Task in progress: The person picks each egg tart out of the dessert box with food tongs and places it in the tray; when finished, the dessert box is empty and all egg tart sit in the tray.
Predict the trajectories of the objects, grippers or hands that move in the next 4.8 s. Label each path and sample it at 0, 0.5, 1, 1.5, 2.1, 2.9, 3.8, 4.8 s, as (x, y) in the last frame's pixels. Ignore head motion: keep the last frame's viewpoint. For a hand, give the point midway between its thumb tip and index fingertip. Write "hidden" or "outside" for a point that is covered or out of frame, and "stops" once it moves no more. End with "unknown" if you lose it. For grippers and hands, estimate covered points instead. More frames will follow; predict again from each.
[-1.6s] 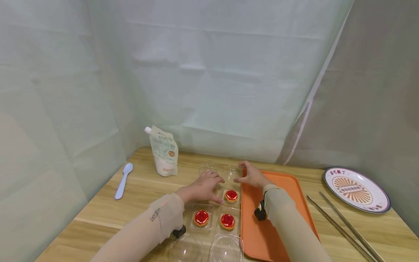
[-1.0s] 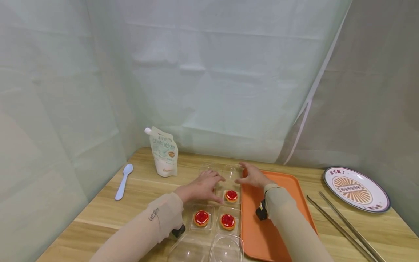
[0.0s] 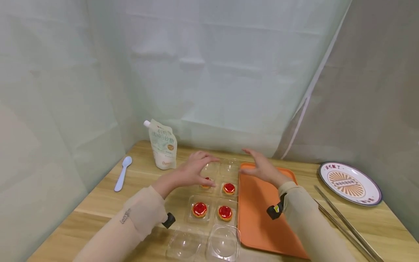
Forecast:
metal food tongs: (344, 224) (344, 224) (344, 224) (344, 224) (344, 224) (333, 213) stops
left hand: (211, 174) (207, 179) (209, 195) (209, 205) (209, 208) (213, 206) stops
right hand: (234, 160) (238, 166) (242, 180) (258, 200) (293, 216) (324, 209) (334, 218) (337, 222)

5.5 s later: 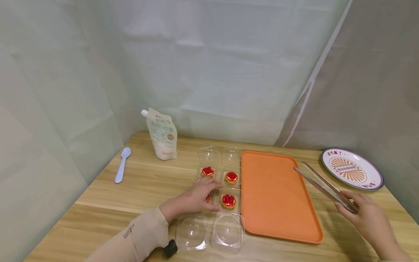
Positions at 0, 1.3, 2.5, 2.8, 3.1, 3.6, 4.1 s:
metal food tongs: (329, 189) (296, 196) (269, 205) (267, 204) stops
right hand: (332, 200) (301, 204) (271, 209) (267, 208) (264, 207) stops

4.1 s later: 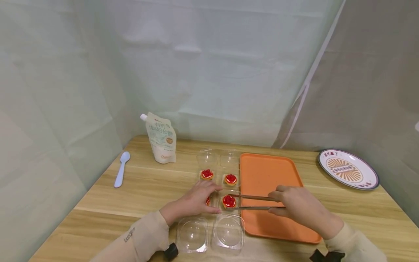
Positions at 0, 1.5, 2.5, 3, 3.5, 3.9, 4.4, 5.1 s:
metal food tongs: (263, 203) (289, 197) (305, 209) (305, 212) (307, 210) (298, 203) (284, 195) (256, 198)
red-topped egg tart: (228, 202) (256, 191) (273, 201) stops
right hand: (262, 207) (293, 203) (311, 218) (312, 221) (313, 220) (304, 212) (290, 203) (258, 203)

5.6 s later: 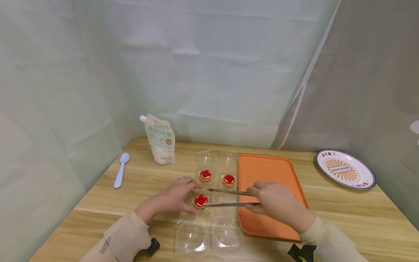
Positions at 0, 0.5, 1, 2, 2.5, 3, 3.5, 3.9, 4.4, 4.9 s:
metal food tongs: (240, 199) (234, 199) (233, 199) (241, 196) (254, 194) (268, 193) (280, 199) (285, 205) (287, 208) (286, 204)
red-topped egg tart: (201, 201) (201, 201) (201, 201) (209, 194) (220, 191) (234, 189) (246, 193) (251, 200) stops
right hand: (240, 201) (235, 203) (233, 203) (241, 200) (255, 198) (270, 200) (283, 205) (287, 212) stops

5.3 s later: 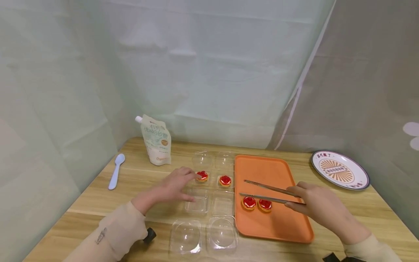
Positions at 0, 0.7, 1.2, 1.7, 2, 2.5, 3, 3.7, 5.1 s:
metal food tongs: (276, 195) (266, 179) (261, 176) (256, 174) (254, 176) (253, 176) (257, 177) (266, 178) (293, 195)
red-topped egg tart: (225, 180) (225, 180) (225, 180) (225, 180) (225, 180) (225, 180) (228, 179) (236, 173) (262, 188)
left hand: (191, 189) (205, 174) (213, 176) stops
right hand: (280, 201) (269, 182) (260, 178) (255, 177) (252, 178) (251, 180) (254, 181) (266, 182) (294, 200)

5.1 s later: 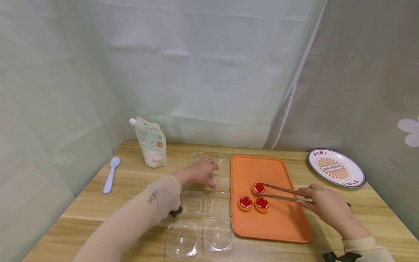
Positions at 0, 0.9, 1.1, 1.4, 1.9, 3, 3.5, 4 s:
metal food tongs: (289, 195) (291, 196) (291, 194) (285, 191) (268, 185) (232, 171) (226, 171) (224, 170)
left hand: (210, 179) (208, 174) (202, 172) (195, 170) (187, 174) stops
right hand: (290, 199) (294, 202) (294, 200) (289, 197) (273, 191) (229, 173) (224, 175) (222, 175)

